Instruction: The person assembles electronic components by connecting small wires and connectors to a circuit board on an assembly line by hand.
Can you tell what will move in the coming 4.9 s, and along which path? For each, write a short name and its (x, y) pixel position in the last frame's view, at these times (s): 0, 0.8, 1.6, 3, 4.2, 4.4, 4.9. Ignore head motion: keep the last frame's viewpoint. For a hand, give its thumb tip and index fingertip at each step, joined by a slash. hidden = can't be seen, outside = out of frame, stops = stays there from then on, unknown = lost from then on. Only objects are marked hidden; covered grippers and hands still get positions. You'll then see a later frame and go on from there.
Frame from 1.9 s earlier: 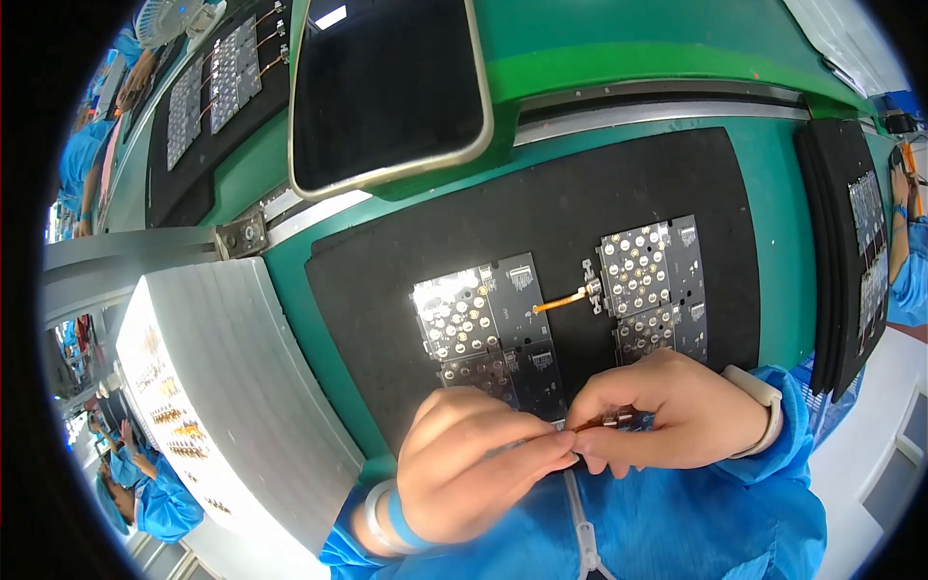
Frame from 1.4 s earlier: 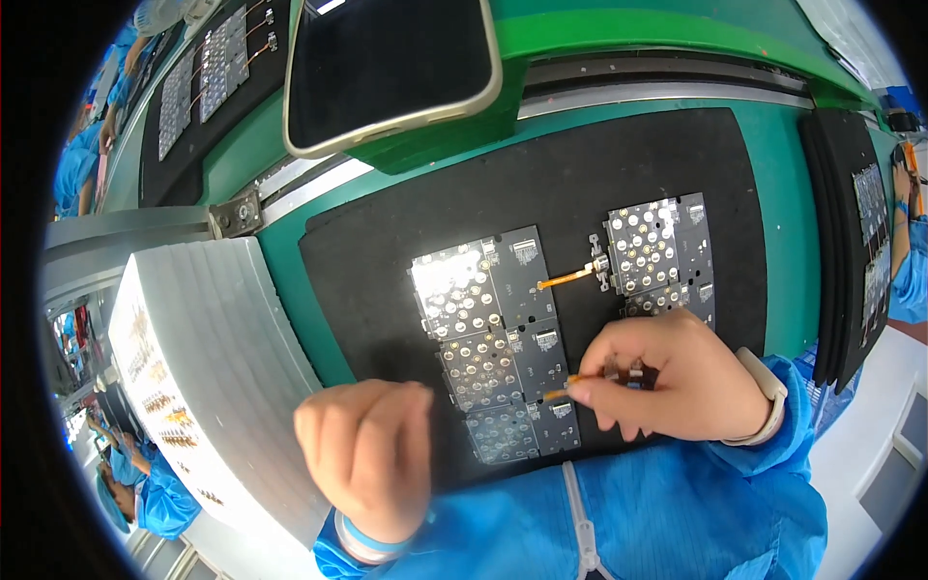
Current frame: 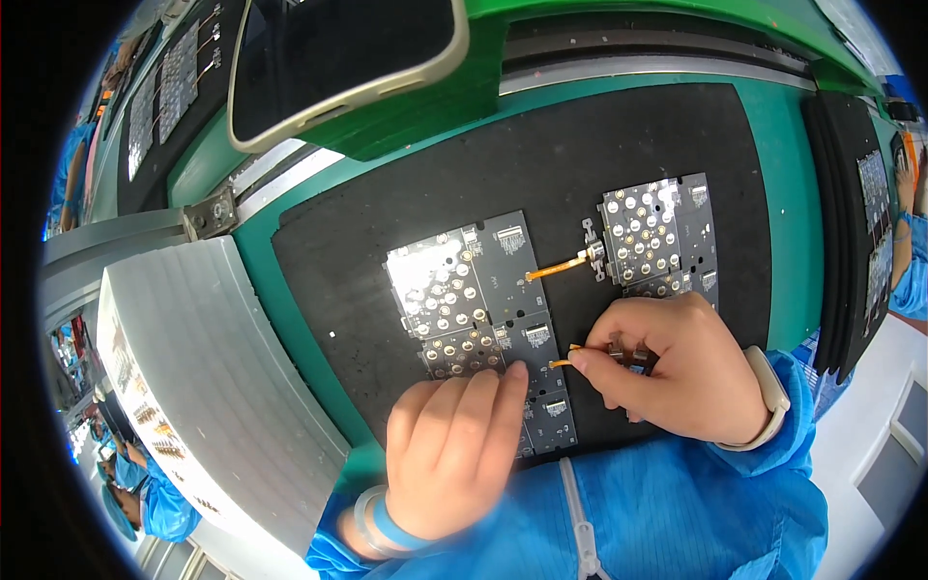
orange flex cable with connector: (580, 358) (437, 390) stops
orange flex cable with connector: hidden (600, 447) (649, 367) hidden hidden hidden hidden
orange flex cable with connector: hidden hidden hidden (614, 250) (671, 144) (657, 225) (657, 225)
orange flex cable with connector: hidden hidden hidden hidden hidden (731, 101) (650, 319)
left hand: (498, 419)/(520, 370) (559, 481)/(567, 468) (561, 430)/(592, 386) (504, 321)/(522, 269) (517, 305)/(568, 227) (501, 299)/(545, 215) (558, 381)/(583, 345)
right hand: (584, 365)/(608, 367) (592, 472)/(599, 460) (645, 372)/(664, 378) (605, 285)/(620, 285) (607, 223)/(629, 240) (666, 200)/(645, 147) (634, 363)/(624, 339)

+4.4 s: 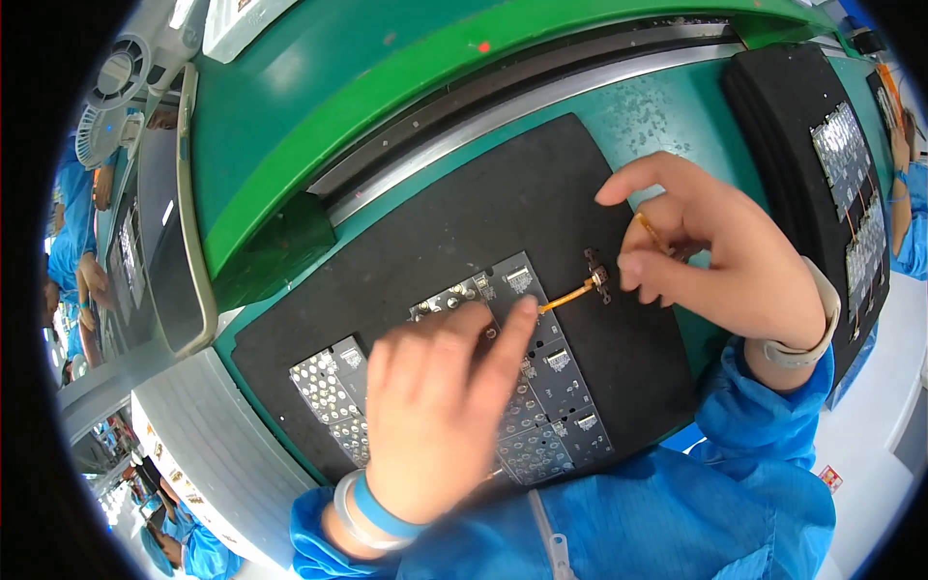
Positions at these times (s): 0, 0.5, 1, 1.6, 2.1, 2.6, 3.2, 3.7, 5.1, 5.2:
orange flex cable with connector: (651, 232) (589, 406) (594, 370) (599, 369) (598, 355) (624, 343) stops
orange flex cable with connector: hidden hidden hidden hidden hidden hidden (240, 530) hidden (642, 412) (641, 413)
left hand: (489, 379)/(516, 308) (542, 444)/(555, 420) (583, 539)/(603, 516) (528, 445)/(553, 387) (509, 439)/(538, 381) (226, 551)/(226, 547) (255, 528)/(242, 523) outside (563, 468)/(592, 429) (563, 466)/(593, 429)
right hand: (628, 277)/(606, 224) (603, 429)/(594, 410) (592, 383)/(613, 374) (599, 381)/(617, 373) (621, 342)/(621, 324) (760, 546)/(741, 522) outside (633, 574)/(607, 576) (640, 421)/(655, 419) (640, 423)/(654, 419)

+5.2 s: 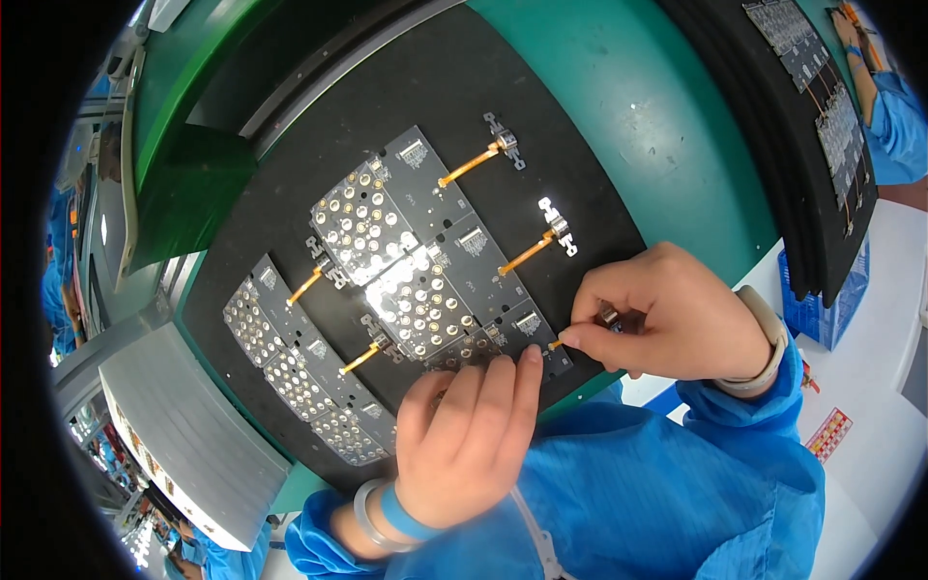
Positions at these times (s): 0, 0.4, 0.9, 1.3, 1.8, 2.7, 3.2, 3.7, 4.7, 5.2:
black foam mat with circuit boards: (399, 254) (399, 254) (383, 264) (447, 263) (695, 224) (823, 104) stops
orange flex cable with connector: (307, 283) (307, 283) (307, 283) (370, 250) (784, 159) (843, 80) (843, 80) hidden hidden hidden
orange flex cable with connector: (364, 355) (364, 355) (364, 355) (417, 329) (776, 274) (831, 87) (831, 87) hidden hidden hidden
orange flex cable with connector: (405, 433) (405, 433) (443, 407) (464, 392) (753, 366) (818, 97) (818, 97) hidden hidden hidden
orange flex cable with connector: (477, 161) (477, 161) (477, 161) (571, 139) (855, 206) (862, 180) hidden hidden hidden hidden
orange flex cable with connector: (534, 249) (534, 249) (534, 249) (613, 230) (752, 204) (846, 191) hidden hidden hidden hidden
orange flex cable with connector: (580, 332) (588, 328) (574, 319) (643, 307) (749, 254) (830, 205) hidden hidden hidden hidden
orange flex cable with connector: hidden hidden hidden hidden hidden (215, 520) (339, 486) (292, 384) (334, 299) (333, 300)
left hand: (503, 406)/(525, 357) (516, 408)/(540, 351) (424, 436)/(429, 399) (301, 528)/(276, 531) (233, 519)/(219, 517) (204, 534)/(200, 531) (314, 478)/(299, 479) (308, 393)/(285, 380) (321, 375)/(301, 332) (340, 384)/(321, 320)
right hand: (578, 343)/(596, 337) (576, 336)/(593, 332) (596, 224)/(620, 180) (648, 183)/(613, 142) (787, 239)/(787, 191) (872, 225)/(861, 213) (428, 466)/(348, 390) (298, 394)/(302, 388) (354, 304)/(382, 297) (356, 307)/(381, 299)

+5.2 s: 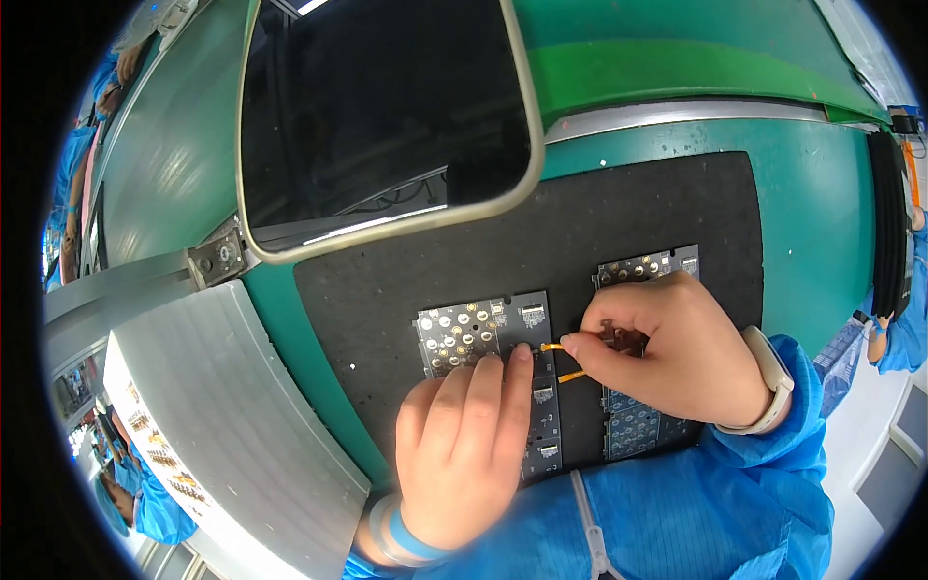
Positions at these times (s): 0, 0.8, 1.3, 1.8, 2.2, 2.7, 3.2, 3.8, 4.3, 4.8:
orange flex cable with connector: (574, 344) (575, 345) (585, 349) (587, 310) stops
orange flex cable with connector: (577, 374) (576, 376) (611, 380) (608, 442) (576, 427) (577, 408) (583, 406) (590, 388) stops
orange flex cable with connector: hidden hidden (641, 370) hidden hidden hidden hidden (598, 501) (595, 462) (593, 452)
left hand: (506, 418)/(516, 351) (507, 415)/(518, 351) (509, 407)/(537, 343) (567, 475)/(576, 455) (497, 466)/(502, 445) (502, 457)/(522, 419) (505, 450)/(537, 410) (562, 516)/(575, 500) (536, 508)/(539, 496) (514, 486)/(535, 455)
right hand: (580, 351)/(602, 348) (579, 352)/(604, 348) (614, 395)/(624, 359) (602, 469)/(599, 454) (573, 441)/(590, 429) (576, 416)/(602, 414) (578, 412)/(604, 413) (581, 518)/(557, 479) (589, 469)/(604, 463) (588, 445)/(601, 446)

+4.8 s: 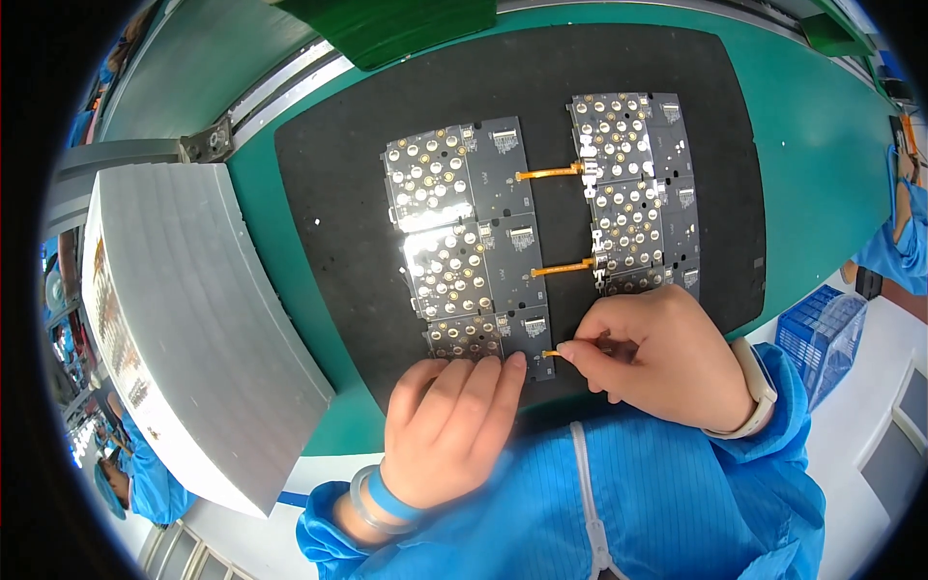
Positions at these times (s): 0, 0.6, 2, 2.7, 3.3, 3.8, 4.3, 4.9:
orange flex cable with connector: hidden hidden hidden (669, 182) (664, 173) (665, 202) (662, 175) (662, 176)
left hand: (489, 406)/(511, 363) (498, 401)/(533, 348) (357, 477)/(343, 482) (636, 224)/(655, 172) (552, 192)/(567, 140) (609, 232)/(633, 197) (591, 228)/(603, 167) (585, 239)/(614, 178)
right hand: (572, 351)/(588, 355) (568, 359)/(589, 350) (603, 386)/(572, 281) (676, 203)/(651, 208) (675, 181)/(676, 186) (673, 208)/(679, 210) (664, 176)/(680, 184) (664, 176)/(681, 186)

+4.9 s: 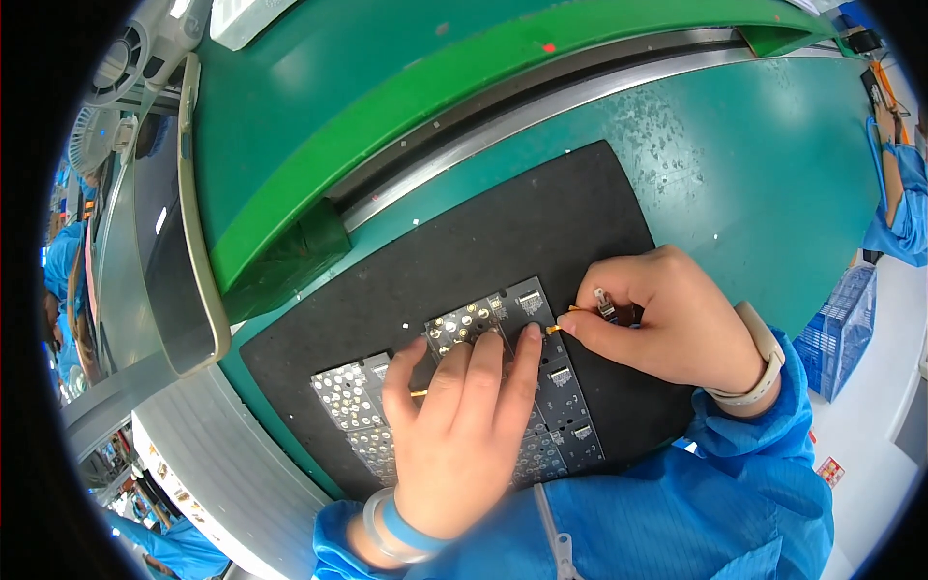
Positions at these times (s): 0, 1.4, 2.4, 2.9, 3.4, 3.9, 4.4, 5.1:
orange flex cable with connector: (576, 320) (563, 293) stops
orange flex cable with connector: hidden (587, 400) (594, 379) (591, 378) (596, 367) stops
orange flex cable with connector: hidden hidden hidden hidden hidden (612, 464) (607, 468) (608, 425)
left hand: (503, 396)/(523, 337) (545, 430)/(549, 412) (520, 438)/(544, 396) (520, 442)/(547, 393) (546, 466)/(561, 434) (584, 495)/(588, 478) (564, 485)/(563, 471) (536, 475)/(558, 441)
right hand: (574, 325)/(599, 324) (585, 413)/(584, 404) (589, 384)/(603, 379) (586, 384)/(601, 376) (621, 446)/(588, 396) (603, 483)/(602, 469) (607, 484)/(606, 472) (602, 432)/(621, 428)

